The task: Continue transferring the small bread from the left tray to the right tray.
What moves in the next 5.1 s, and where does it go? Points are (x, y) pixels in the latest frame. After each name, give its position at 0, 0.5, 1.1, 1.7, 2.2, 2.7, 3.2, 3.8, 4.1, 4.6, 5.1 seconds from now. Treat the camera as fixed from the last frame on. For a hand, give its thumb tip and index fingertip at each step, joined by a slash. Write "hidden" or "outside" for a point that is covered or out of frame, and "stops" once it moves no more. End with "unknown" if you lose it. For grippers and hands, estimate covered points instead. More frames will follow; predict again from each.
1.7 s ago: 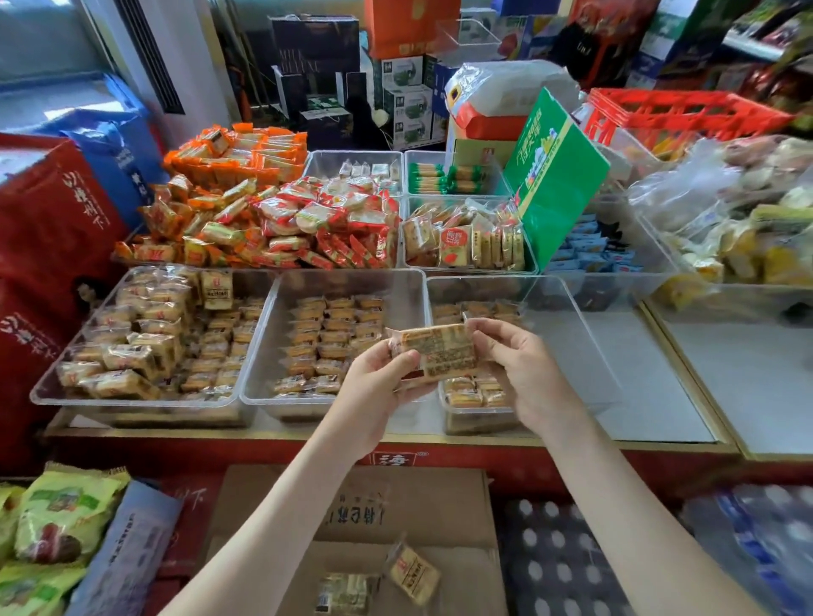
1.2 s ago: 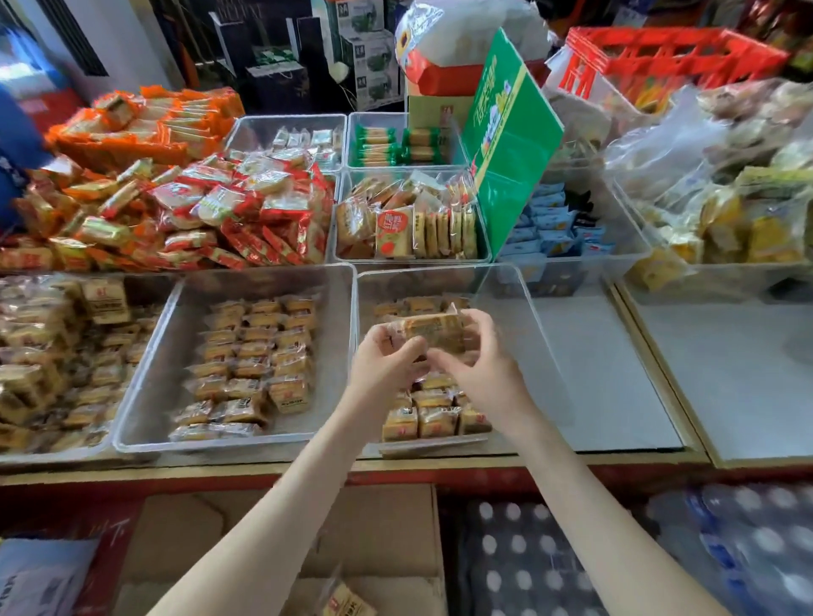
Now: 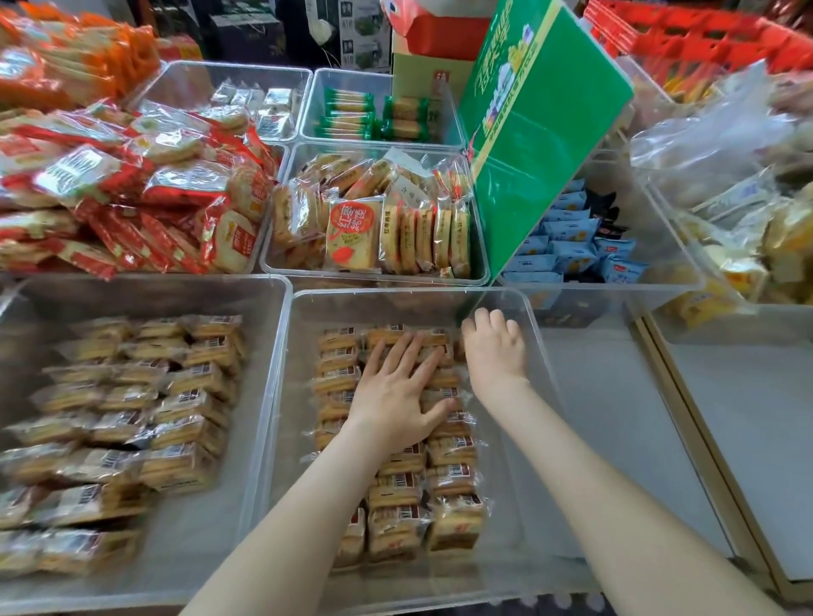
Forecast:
small wrapped bread pack: (185, 434) (185, 434) (171, 446) (154, 460) hidden hidden outside hidden outside outside outside
small wrapped bread pack: (191, 408) (191, 408) (174, 419) (154, 433) outside outside outside outside outside outside outside
left hand: (454, 392)/(441, 338) (454, 393)/(442, 339) (21, 536)/(38, 474) outside unknown
right hand: (484, 340)/(472, 314) (480, 370)/(476, 317) (161, 481)/(137, 404) (150, 479)/(122, 425) unknown

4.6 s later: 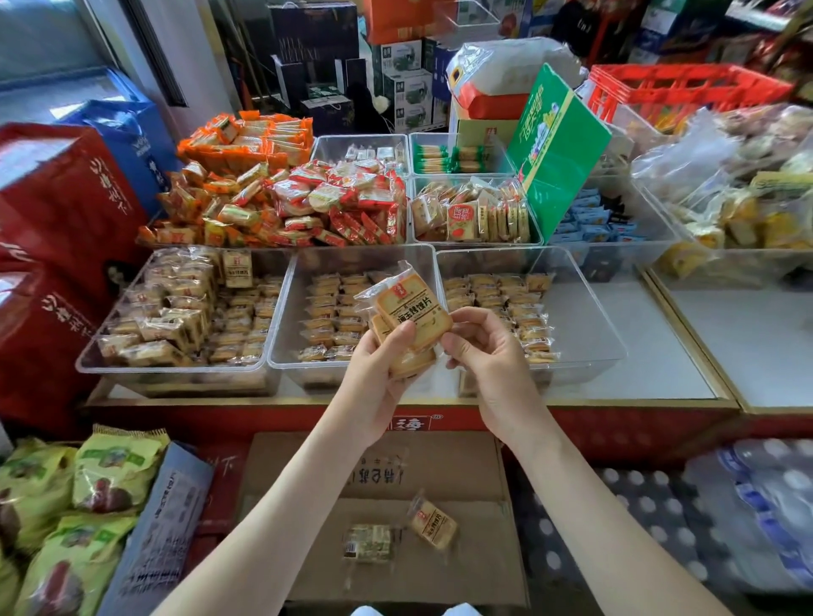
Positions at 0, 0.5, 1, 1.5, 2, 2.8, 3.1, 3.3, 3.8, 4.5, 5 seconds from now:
small wrapped bread pack: (410, 309) (399, 309) (478, 317) (537, 313) (552, 277) (545, 290) hidden hidden hidden (543, 293) (543, 293)
small wrapped bread pack: (404, 356) (394, 353) (405, 341) (436, 328) (467, 307) (476, 310) (489, 304) (489, 308) (486, 309) (466, 296) (378, 316)
left hand: (412, 325)/(420, 314) (404, 320)/(398, 312) (417, 330)/(419, 323) (442, 324)/(447, 315) (472, 300)/(462, 295) (481, 307)/(471, 297) (498, 303)/(486, 295) (495, 310)/(487, 299) (495, 310)/(482, 300) (452, 271)/(440, 272) (328, 305)/(329, 316)
right hand: (439, 337)/(444, 318) (449, 342)/(461, 318) (495, 306)/(459, 302) (527, 313)/(536, 293) (546, 284)/(563, 263) (554, 308)/(533, 279) (560, 307)/(550, 296) (556, 298)/(550, 284) (547, 302)/(537, 275) (488, 272)/(482, 274) (415, 295)/(412, 295)

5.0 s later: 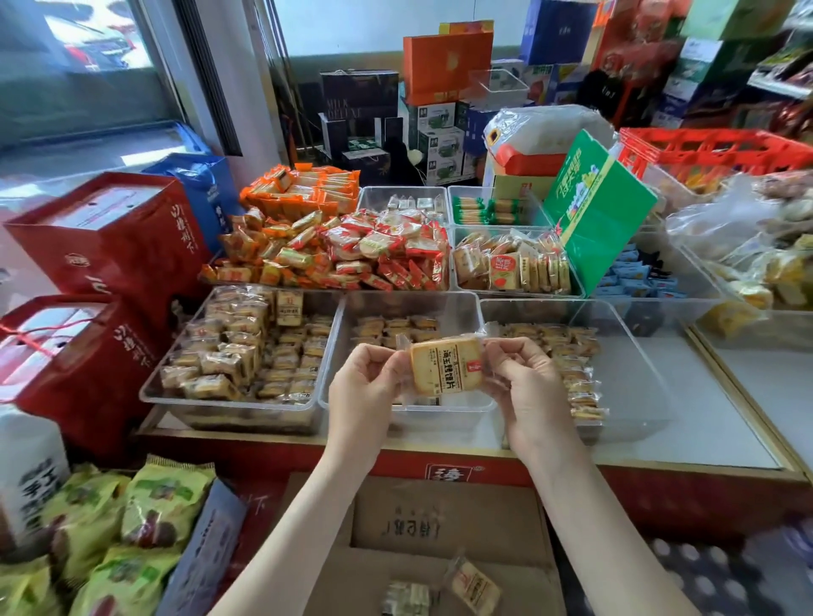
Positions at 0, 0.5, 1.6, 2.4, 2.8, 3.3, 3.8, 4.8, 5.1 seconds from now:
small wrapped bread pack: (447, 366) (456, 358) (538, 359) hidden hidden (590, 357) stops
small wrapped bread pack: (423, 395) (423, 395) (423, 395) (423, 395) (423, 395) (423, 395) (423, 364) (357, 357) (418, 324)
small wrapped bread pack: (423, 352) (423, 352) (423, 352) (423, 352) (423, 352) (423, 352) (423, 352) (446, 331) (466, 332)
left hand: (401, 353)/(401, 364) (412, 351)/(406, 347) (545, 349)/(547, 348) (592, 380)/(567, 341) (575, 356)/(556, 329) (387, 380)/(365, 383) (391, 388)/(388, 348) (364, 354)/(348, 350) (425, 310)/(428, 323)
right hand: (484, 348)/(483, 348) (493, 345)/(489, 351) (538, 374)/(550, 329) (597, 356)/(584, 326) (597, 357)/(584, 314) (437, 413)/(418, 367) (432, 382)/(418, 345) (446, 321)/(453, 310) (474, 314)/(473, 304)

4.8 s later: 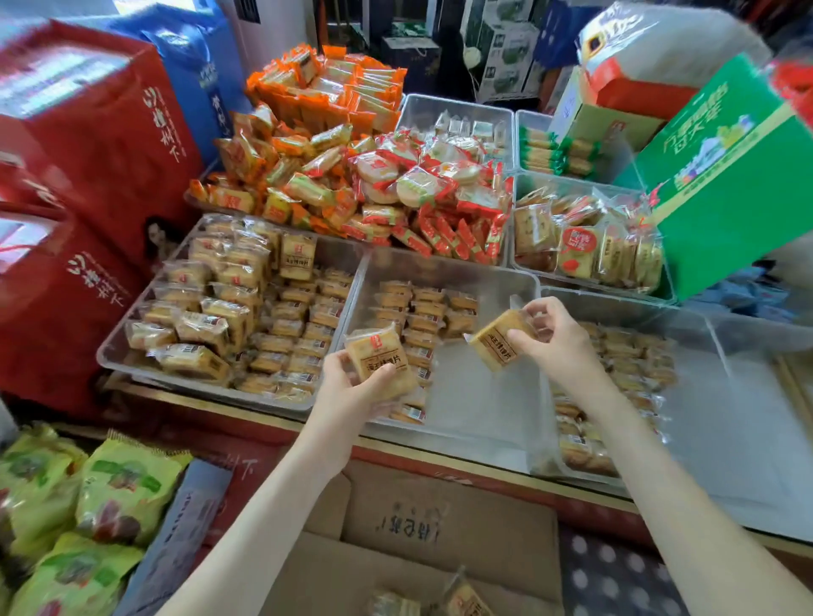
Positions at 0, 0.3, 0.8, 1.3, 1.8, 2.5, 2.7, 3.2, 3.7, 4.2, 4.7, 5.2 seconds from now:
small wrapped bread pack: (381, 362) (487, 362) (576, 456) (508, 448) (524, 461) (600, 498) (562, 474) (563, 442) (601, 409) (602, 402) (656, 458) (579, 453)
small wrapped bread pack: (503, 338) (558, 390) (603, 501) (546, 415) (570, 421) (629, 489) (683, 494) (724, 468) (687, 396) (682, 396) (677, 396) (672, 395)
left hand: (392, 366)/(370, 351) (506, 352)/(499, 359) (630, 517)/(586, 451) (560, 431)/(549, 420) (584, 440)/(568, 417) (644, 532)/(603, 472) (547, 465)/(565, 459) (559, 439)/(553, 427) (596, 405)/(594, 399) (595, 401)/(596, 390) (660, 444)/(646, 429) (539, 440)/(539, 438)
right hand: (509, 330)/(521, 314) (589, 379)/(585, 356) (649, 470)/(648, 470) (661, 473)/(637, 458) (637, 495)/(658, 476) (651, 495)/(638, 457) (764, 511)/(670, 467) (745, 475)/(740, 434) (698, 412)/(700, 384) (670, 401)/(668, 345) (678, 419)/(650, 400) (634, 436)/(612, 426)

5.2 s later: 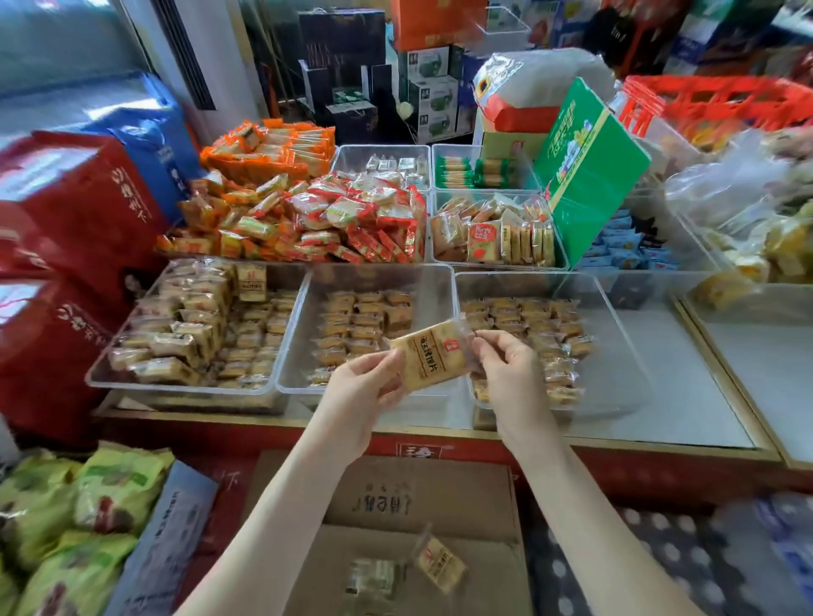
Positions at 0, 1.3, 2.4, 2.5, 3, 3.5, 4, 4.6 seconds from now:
small wrapped bread pack: (432, 354) (396, 364) (591, 355) (580, 353) (581, 357) stops
small wrapped bread pack: (399, 316) (399, 316) (399, 316) (399, 316) (399, 316) (399, 316) (401, 326) (414, 357)
small wrapped bread pack: (399, 298) (399, 298) (399, 298) (399, 298) (399, 298) (395, 306) (389, 317) (382, 346)
left hand: (402, 349)/(410, 354) (377, 364)/(388, 351) (573, 378)/(554, 330) (572, 388)/(555, 338) (467, 333)/(442, 321) (330, 349)/(317, 335) (369, 331)/(358, 303) (403, 348)/(415, 356)
right hand: (477, 342)/(462, 338) (435, 354)/(429, 326) (605, 353)/(599, 347) (599, 345)/(584, 340) (571, 342)/(558, 293) (408, 326)/(401, 287) (394, 344)/(384, 304) (399, 357)/(426, 312)

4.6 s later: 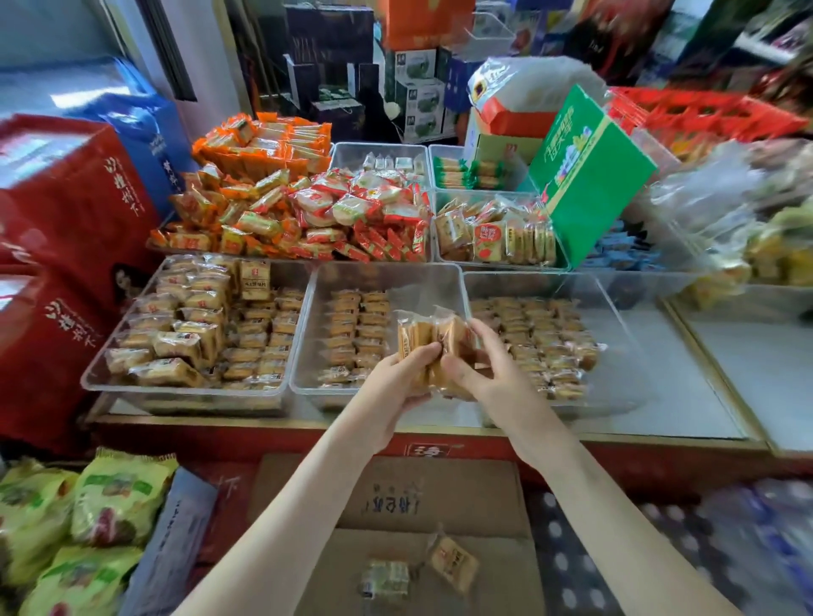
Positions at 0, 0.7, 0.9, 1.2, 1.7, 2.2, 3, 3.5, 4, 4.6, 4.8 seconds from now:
small wrapped bread pack: (452, 353) (465, 353) (450, 367) (478, 401) (481, 433) (447, 379) (503, 376) (621, 350) (590, 364) stops
small wrapped bread pack: (417, 343) (423, 368) (421, 366) (446, 386) (446, 406) (427, 403) (458, 378) (509, 360) (500, 351) (531, 361) (519, 368)
left hand: (441, 345)/(451, 352) (468, 368)/(432, 351) (469, 378)/(436, 357) (491, 422)/(458, 384) (486, 442)/(458, 403) (449, 362)/(447, 365) (476, 361)/(465, 366) (505, 351)/(509, 346) (499, 343)/(497, 338) (536, 347)/(538, 340) (530, 351)/(533, 344)
right hand: (442, 353)/(462, 308) (456, 379)/(487, 305) (444, 417)/(457, 321) (482, 375)/(469, 357) (492, 367)/(485, 375) (472, 396)/(470, 388) (485, 383)/(495, 342) (607, 356)/(619, 343) (597, 379)/(593, 342) (561, 313)/(551, 294) (532, 341)/(527, 334)

